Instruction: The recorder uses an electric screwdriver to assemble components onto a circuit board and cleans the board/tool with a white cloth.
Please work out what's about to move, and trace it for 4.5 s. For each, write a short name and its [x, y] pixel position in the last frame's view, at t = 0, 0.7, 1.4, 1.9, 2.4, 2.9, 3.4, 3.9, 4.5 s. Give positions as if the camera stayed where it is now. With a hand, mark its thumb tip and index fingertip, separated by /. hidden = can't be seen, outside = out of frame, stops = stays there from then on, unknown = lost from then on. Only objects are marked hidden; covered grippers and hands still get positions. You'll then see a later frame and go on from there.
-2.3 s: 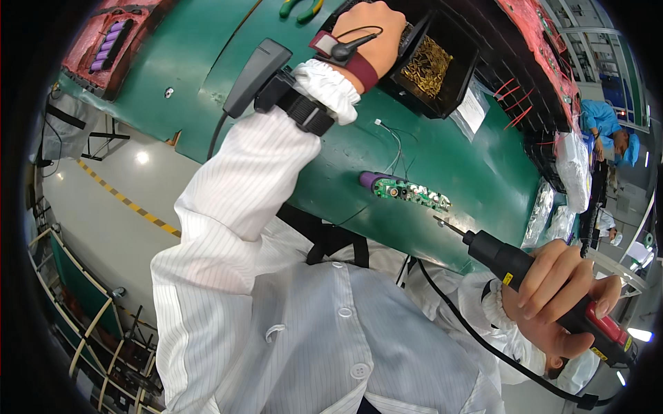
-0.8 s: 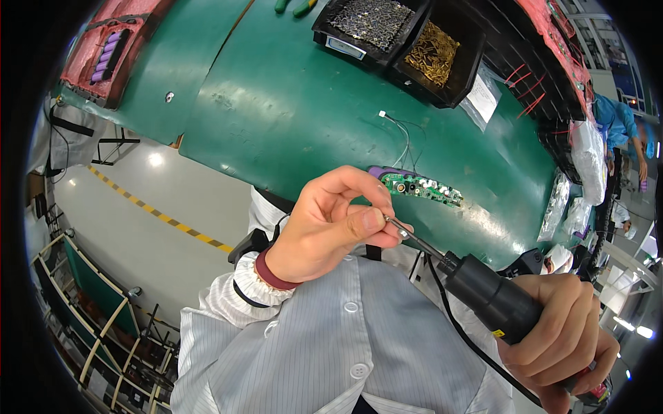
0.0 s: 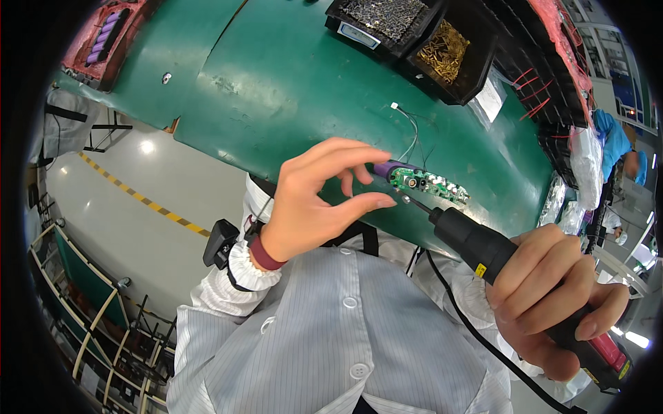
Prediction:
black and red electric screwdriver: [523, 279] [520, 263] [524, 259] [535, 261] [532, 259] [533, 247] [534, 240] [584, 243] [512, 198]
purple battery pack with green circuit board: [423, 182] [414, 183] [413, 181] [413, 181] [409, 181] [410, 181] [409, 180] [424, 181] [391, 171]
small silver screw: [399, 193] [389, 183] hidden hidden hidden hidden hidden hidden hidden
left hand: [380, 202]/[389, 158] [393, 189]/[409, 161] [403, 192]/[411, 163] [404, 194]/[413, 164] [402, 194]/[411, 165] [404, 192]/[414, 165] [404, 192]/[415, 165] [394, 192]/[403, 161] [351, 173]/[358, 152]
right hand: [544, 391]/[584, 331] [533, 386]/[578, 303] [502, 402]/[570, 306] [523, 399]/[596, 313] [517, 395]/[584, 308] [513, 392]/[573, 317] [508, 386]/[569, 311] [592, 330]/[622, 268] [504, 206]/[505, 189]

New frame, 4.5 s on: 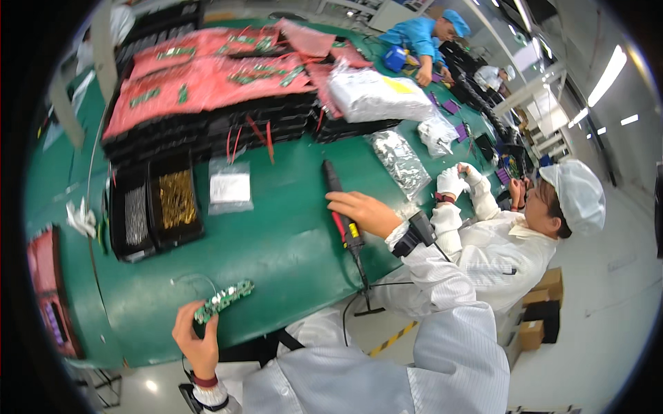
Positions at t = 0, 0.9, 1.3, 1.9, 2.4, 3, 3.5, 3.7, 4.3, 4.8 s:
purple battery pack with green circuit board: [224, 300] [261, 290] [256, 290] [257, 289] [254, 291] [252, 293] [250, 293] [254, 292] [268, 287] [273, 286]
left hand: [212, 319]/[202, 306] [242, 302]/[234, 290] [241, 300]/[233, 288] [242, 300]/[235, 288] [243, 300]/[234, 289] [244, 301]/[235, 288] [237, 301]/[230, 288] [243, 302]/[235, 291] [253, 301]/[245, 288] [257, 300]/[248, 288]
right hand: [348, 215]/[333, 206] [303, 280]/[289, 278] [300, 284]/[291, 280] [298, 286]/[293, 282] [293, 282]/[289, 277] [290, 286]/[289, 283] [287, 281]/[293, 278] [291, 284]/[296, 280] [312, 278]/[304, 275] [310, 276]/[308, 272]

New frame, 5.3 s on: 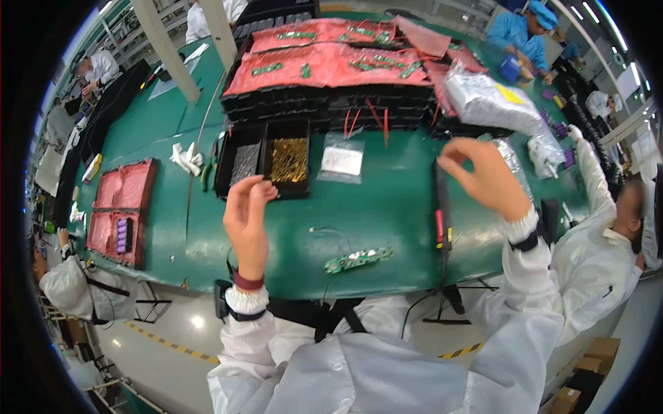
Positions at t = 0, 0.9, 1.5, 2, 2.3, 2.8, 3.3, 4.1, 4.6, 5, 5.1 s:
black and red electric screwdriver: [441, 205] [441, 205] [441, 205] [441, 205] [441, 205] [441, 205] [429, 218] [489, 231] [505, 264] [494, 264] [492, 263]
small green circuit board with red wire: hidden hidden hidden [388, 273] [348, 270] [171, 269] [237, 276] [236, 264] [234, 259] [313, 251] [313, 251]
left hand: [261, 189]/[260, 177] [287, 186]/[286, 177] [247, 175]/[250, 166] [346, 231]/[348, 212] [318, 262]/[314, 246] [172, 283]/[185, 268] [230, 285]/[247, 284] [236, 279]/[242, 264] [252, 270]/[250, 261] [301, 269]/[299, 253] [302, 268]/[300, 252]
right hand: [444, 164]/[449, 161] [383, 55]/[389, 51] outside [368, 218]/[370, 197] [532, 157]/[549, 151] [450, 224]/[437, 206] [425, 228]/[414, 222] [440, 269]/[468, 265] [473, 319]/[469, 300] [554, 317]/[542, 305] [552, 317]/[541, 305]

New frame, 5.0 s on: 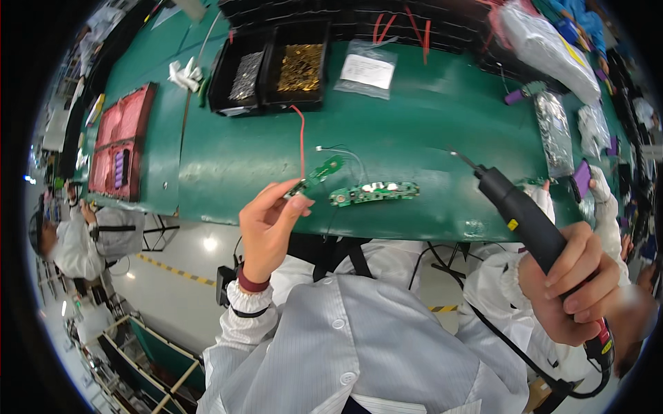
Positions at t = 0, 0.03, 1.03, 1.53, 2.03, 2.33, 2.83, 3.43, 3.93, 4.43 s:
black and red electric screwdriver: [547, 246] [544, 244] [470, 160] [456, 138] stops
purple battery pack with green circuit board: [375, 193] [375, 193] [375, 193] [375, 193] [375, 193] [375, 193] [371, 177] [368, 176] [369, 174] [375, 183]
small green circuit board with red wire: [316, 177] [316, 176] [342, 172] [368, 180] [401, 203] [410, 170] [389, 152] [381, 154] [380, 157] [383, 169]
left hand: [299, 198]/[299, 178] [299, 197]/[300, 177] [327, 201]/[323, 167] [345, 198]/[346, 166] [380, 223]/[395, 193] [359, 208]/[352, 175] [364, 176]/[358, 149] [361, 173]/[356, 145] [361, 172]/[356, 147] [361, 181]/[359, 169]
right hand: [585, 339]/[576, 316] [584, 338]/[575, 315] [461, 176]/[464, 158] [465, 185]/[465, 167] [430, 217]/[432, 198] [428, 185]/[429, 172] [418, 162]/[415, 155] [412, 157]/[407, 150] [412, 158]/[407, 149] [410, 178]/[408, 164]

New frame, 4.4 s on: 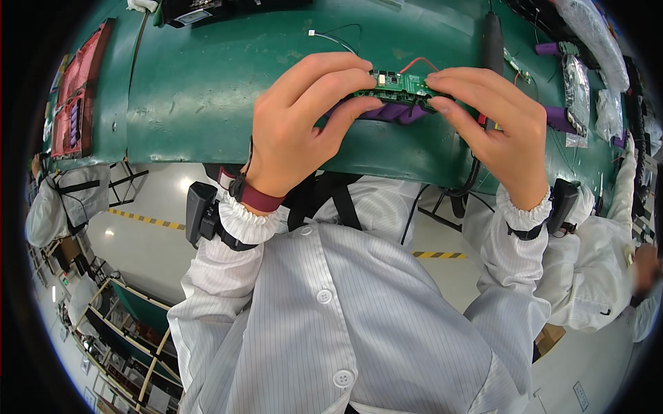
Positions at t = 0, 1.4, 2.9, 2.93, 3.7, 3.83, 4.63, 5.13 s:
black and red electric screwdriver: [493, 57] [493, 57] [493, 57] [493, 57] [493, 57] [493, 57] [607, 108] hidden
purple battery pack with green circuit board: [388, 101] [390, 114] [379, 119] [377, 119] [373, 119] [380, 118] [325, 97] [325, 97]
small green circuit board with red wire: [402, 84] [408, 112] [398, 118] [396, 118] [397, 121] [406, 123] [359, 98] [359, 98]
left hand: [365, 98]/[369, 78] [357, 112]/[361, 105] [344, 119]/[354, 113] [343, 121]/[354, 117] [343, 125]/[347, 115] [346, 125]/[351, 108] [303, 108]/[280, 65] outside
right hand: [437, 102]/[439, 83] [440, 132]/[441, 124] [435, 141]/[423, 129] [434, 144]/[418, 132] [444, 150]/[435, 132] [494, 137]/[486, 113] [612, 194]/[649, 182] unknown

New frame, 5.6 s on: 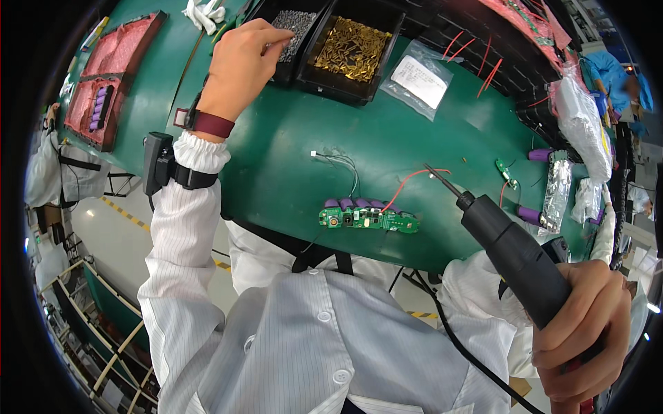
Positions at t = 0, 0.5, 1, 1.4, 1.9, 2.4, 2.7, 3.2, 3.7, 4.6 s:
black and red electric screwdriver: [534, 282] [512, 276] [505, 320] [496, 317] [487, 307] [486, 301] [465, 313] [437, 303] [385, 296] [464, 346]
purple battery pack with green circuit board: [368, 215] [368, 215] [368, 215] [368, 215] [368, 215] [368, 215] [367, 215] [363, 216] [361, 216] [351, 216]
small green circuit board with red wire: [394, 220] [394, 220] [394, 220] [394, 220] [394, 220] [394, 220] [392, 221] [389, 221] [385, 221] [376, 222]
small silver screw: hidden hidden [335, 194] [334, 194] [331, 190] [335, 198] [363, 229] [359, 227] [350, 239] [331, 261]
left hand: [285, 40]/[288, 34] [253, 64]/[267, 53] [311, 195]/[341, 182] [308, 195]/[344, 174] [305, 196]/[328, 178] [321, 193]/[350, 184] [323, 213]/[328, 198] [332, 227]/[338, 213] [335, 225]/[342, 214] [345, 260]/[342, 243]
right hand: [548, 406]/[559, 389] outside/[560, 383] outside/[556, 399] outside/[549, 409] [543, 364]/[551, 371] outside/[541, 401] outside outside outside unknown

